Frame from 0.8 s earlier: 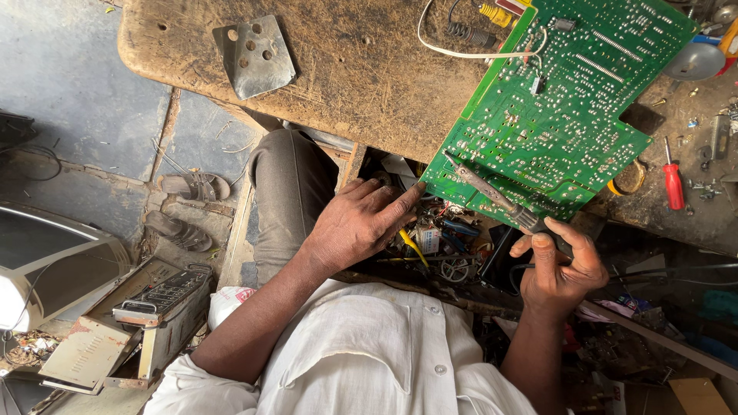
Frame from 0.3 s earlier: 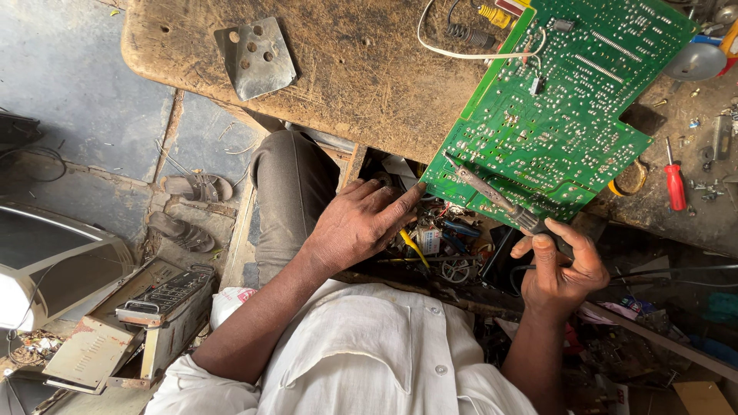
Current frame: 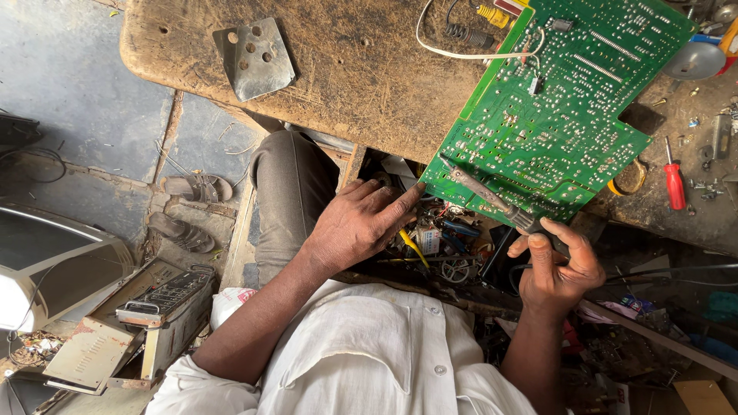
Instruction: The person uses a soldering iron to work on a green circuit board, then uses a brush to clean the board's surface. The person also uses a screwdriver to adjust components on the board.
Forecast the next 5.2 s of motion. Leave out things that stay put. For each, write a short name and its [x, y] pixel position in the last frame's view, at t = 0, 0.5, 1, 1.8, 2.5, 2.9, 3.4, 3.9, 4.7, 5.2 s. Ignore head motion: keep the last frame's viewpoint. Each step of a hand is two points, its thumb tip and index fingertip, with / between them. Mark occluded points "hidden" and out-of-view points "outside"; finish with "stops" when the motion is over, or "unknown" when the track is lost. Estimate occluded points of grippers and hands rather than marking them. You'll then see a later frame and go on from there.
soldering iron with black handle: [520, 218] [521, 218] [522, 218] [521, 218] [523, 218] [523, 216] [522, 217] [578, 233] [555, 246] [516, 242]
right hand: [536, 233]/[541, 224] [539, 233]/[544, 223] [543, 229]/[543, 221] [542, 232]/[543, 223] [543, 232]/[545, 220] [544, 229]/[544, 219] [543, 227]/[541, 217] [608, 255]/[599, 244] [576, 266]/[573, 257] [533, 262]/[539, 252]

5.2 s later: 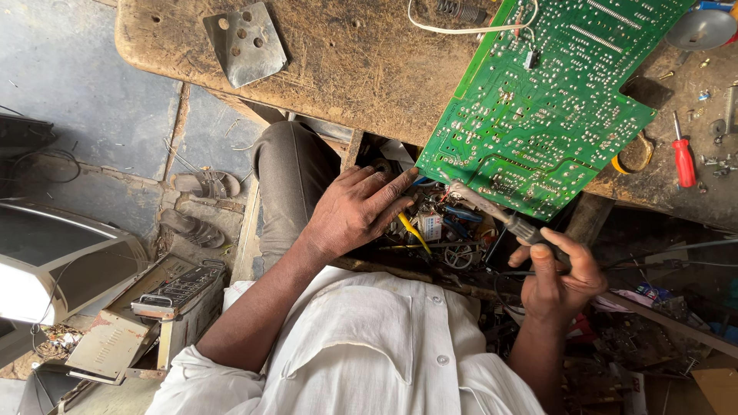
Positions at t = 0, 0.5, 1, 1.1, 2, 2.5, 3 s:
soldering iron with black handle: [520, 226] [707, 256] [715, 240] [717, 237] [732, 208] stops
left hand: [407, 205]/[415, 167] [406, 207]/[413, 166] [397, 206]/[403, 169] [390, 204]/[395, 169] [395, 209]/[396, 166] [391, 212]/[391, 166] [387, 213]/[386, 168]
right hand: [539, 246]/[544, 235] [715, 291]/[707, 286] outside outside [701, 246]/[722, 240] [572, 251]/[594, 247] [568, 247]/[592, 244]

